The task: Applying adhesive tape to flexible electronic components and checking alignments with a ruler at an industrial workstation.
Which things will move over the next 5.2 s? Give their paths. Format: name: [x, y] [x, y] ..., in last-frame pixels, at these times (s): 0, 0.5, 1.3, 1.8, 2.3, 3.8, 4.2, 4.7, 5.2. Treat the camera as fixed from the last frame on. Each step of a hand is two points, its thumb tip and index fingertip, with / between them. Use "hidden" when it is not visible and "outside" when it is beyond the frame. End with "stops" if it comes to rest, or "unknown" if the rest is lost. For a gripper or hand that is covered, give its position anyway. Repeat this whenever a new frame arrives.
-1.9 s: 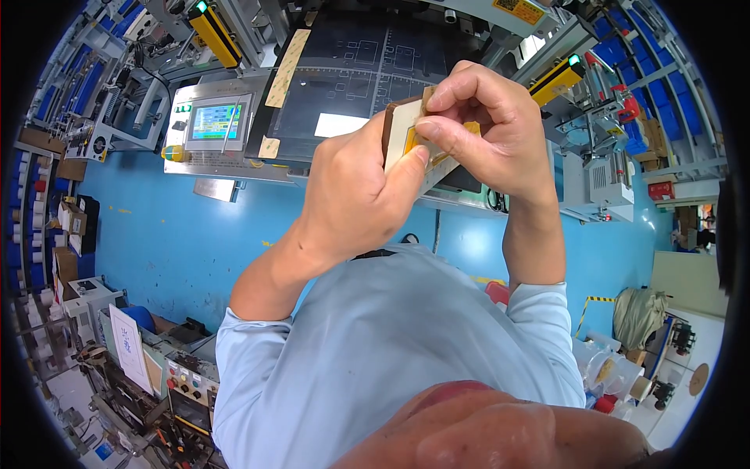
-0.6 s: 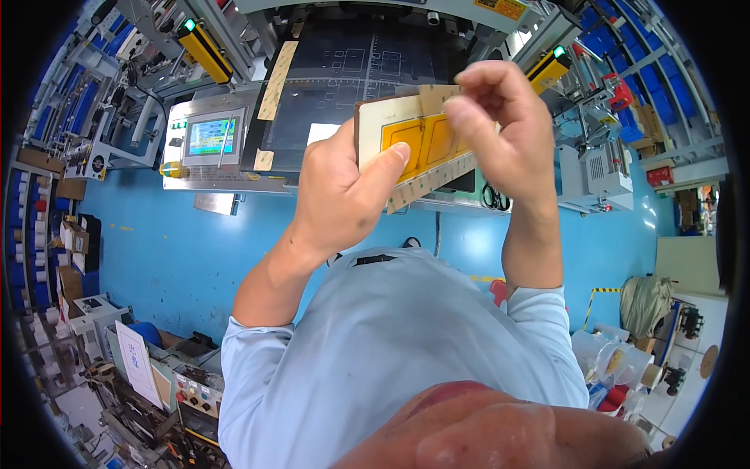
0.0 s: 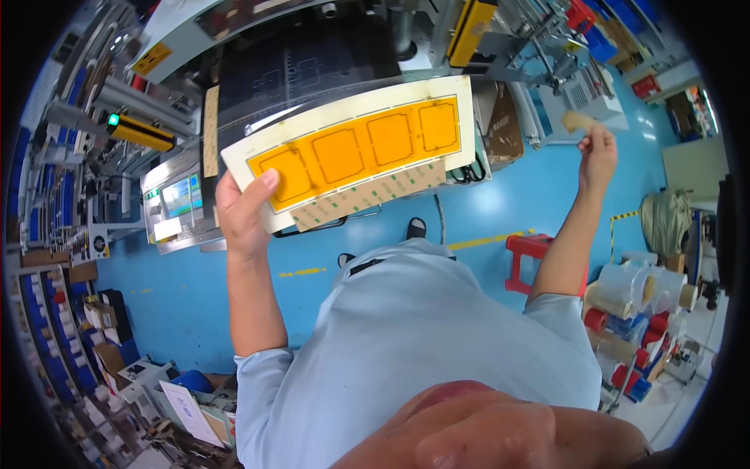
wooden die board with yellow film: [361, 147] [380, 148] [429, 144] [406, 156] [388, 133] [352, 118] [364, 105] [342, 111] [340, 109]
long tan tape backing strip: [370, 195] [392, 189] [429, 179] [400, 183] [362, 190] [375, 166] [340, 189] [334, 199] [337, 187]
left hand: [268, 175]/[268, 146] [301, 158]/[296, 136] [358, 146]/[357, 130] unknown
right hand: [593, 126]/[589, 124] [510, 145]/[509, 144] [520, 99]/[515, 76] [412, 130]/[389, 85] [360, 215]/[349, 134] [416, 158]/[405, 108] [346, 181]/[330, 174] [340, 189]/[329, 185] [349, 187]/[341, 182]

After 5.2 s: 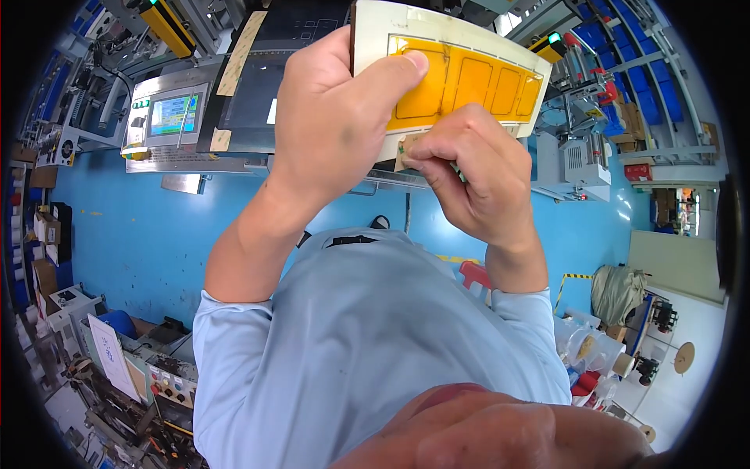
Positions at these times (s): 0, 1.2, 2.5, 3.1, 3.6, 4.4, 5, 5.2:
wooden die board with yellow film: [469, 84] [473, 86] [475, 88] [472, 87] [437, 55] [403, 74] [426, 50] [435, 44]
long tan tape backing strip: [408, 152] [412, 154] hidden [412, 160] [581, 194] [509, 161] hidden hidden
left hand: [418, 56]/[422, 54] [419, 51]/[426, 53] [431, 68]/[436, 66] [418, 55]/[425, 54] [327, 31]/[339, 20] [308, 50]/[320, 44] [296, 64]/[319, 41] [297, 56]/[325, 35]
right hand: [415, 159]/[420, 150] [424, 165]/[416, 151] [431, 160]/[441, 153] [438, 153]/[441, 149] [610, 210]/[608, 204] [518, 164]/[522, 161] [484, 155]/[490, 143] [422, 135]/[425, 104]

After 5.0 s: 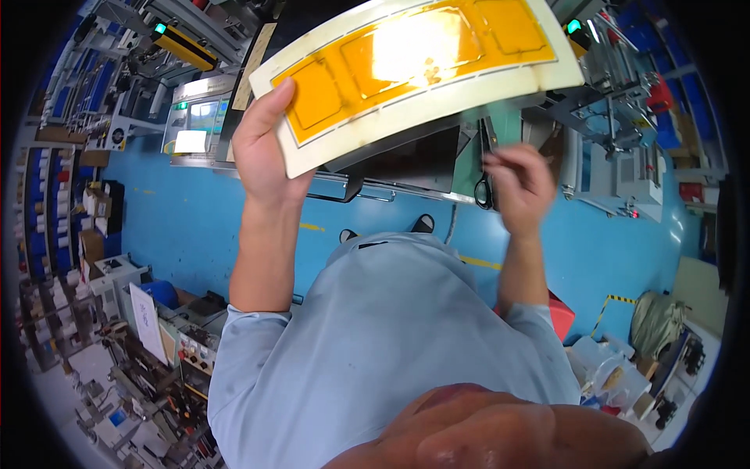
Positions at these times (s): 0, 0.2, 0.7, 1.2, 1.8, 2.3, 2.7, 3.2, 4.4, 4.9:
wooden die board with yellow film: [416, 53] [411, 47] [368, 56] [355, 49] [360, 60] [367, 75] [350, 83] [287, 102] [301, 114] [308, 122]
left hand: [275, 87]/[303, 57] [268, 83]/[300, 55] [230, 108]/[260, 67] [262, 121]/[274, 80] [276, 125]/[290, 88] [270, 141]/[280, 97] [257, 147]/[266, 108] [238, 164]/[250, 129] [250, 179]/[258, 140] [218, 170]/[241, 136]
right hand: [500, 167]/[507, 154] [405, 150]/[415, 114] [372, 178]/[392, 104] [386, 113]/[388, 87] [341, 149]/[379, 91] [429, 104]/[434, 71] [469, 76]/[438, 65] [277, 179]/[312, 107] [431, 60]/[402, 41] [444, 73]/[425, 60]

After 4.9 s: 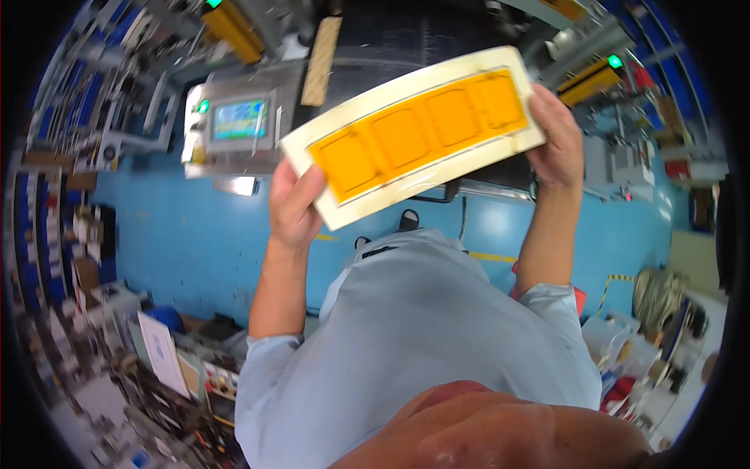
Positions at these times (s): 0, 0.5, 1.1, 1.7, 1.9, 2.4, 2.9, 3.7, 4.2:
wooden die board with yellow film: [422, 127] [436, 143] [411, 121] [437, 66] [426, 55] [413, 54] stops
left hand: [312, 174]/[326, 136] [285, 174]/[334, 132] [322, 113]/[361, 82] [402, 99]/[417, 85] [394, 93]/[399, 81] [387, 119]/[371, 89] [386, 126]/[369, 91] [383, 124]/[372, 92] [381, 122]/[372, 95]
right hand: [536, 97]/[512, 80] [557, 126]/[527, 102] [474, 210]/[464, 162] [449, 124]/[428, 112] [432, 105]/[411, 97] [447, 131]/[452, 100] [443, 133]/[447, 107] stops

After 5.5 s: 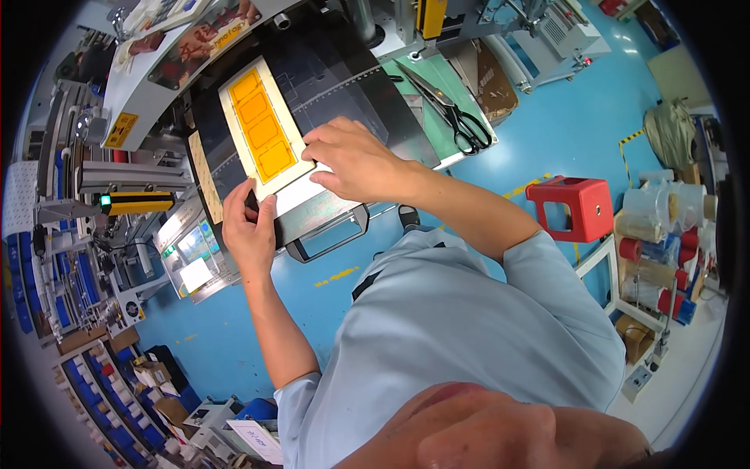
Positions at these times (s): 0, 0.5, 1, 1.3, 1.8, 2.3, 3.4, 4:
wooden die board with yellow film: [259, 121] [260, 119] [261, 121] [263, 120] [270, 117] [277, 118] [258, 121] [258, 121]
steel try square ruler: [416, 108] [417, 98] [418, 91] [418, 87] [500, 91] [425, 165] [442, 137] [489, 120]
left hand: [270, 199]/[252, 183] [271, 199]/[253, 184] [265, 166]/[237, 152] [258, 136]/[227, 125] [243, 98]/[226, 84] [242, 88]/[229, 79] [240, 300]/[240, 292] [222, 273]/[215, 274]
right hand: [318, 178]/[311, 158] [413, 84]/[414, 76] [419, 95]/[422, 94] [421, 110]/[431, 82] [540, 119]/[533, 115] [499, 146]/[487, 145] [489, 114]/[486, 124] [521, 109]/[526, 118]

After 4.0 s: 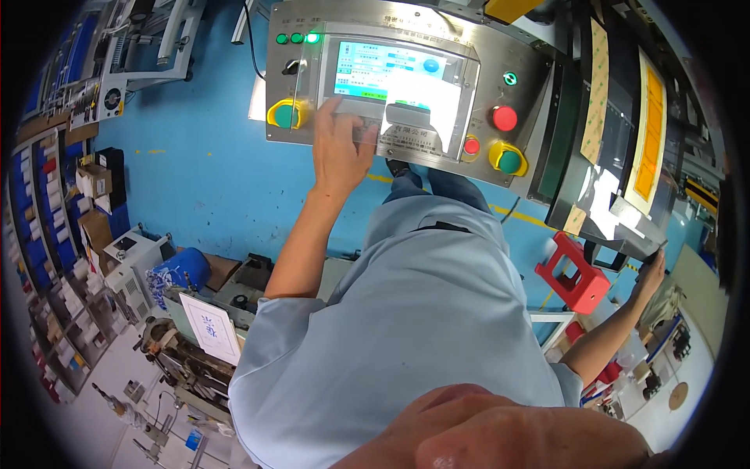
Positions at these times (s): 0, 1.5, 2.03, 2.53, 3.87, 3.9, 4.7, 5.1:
left hand: [373, 130]/[358, 124] [386, 101]/[369, 103] [388, 102]/[371, 106] [388, 102]/[372, 104] [408, 119]/[387, 126] [409, 119]/[388, 126] [413, 130]/[393, 136] [415, 118]/[394, 124]
right hand: [661, 251]/[653, 249] [651, 267]/[658, 259] [655, 257]/[656, 251] stops

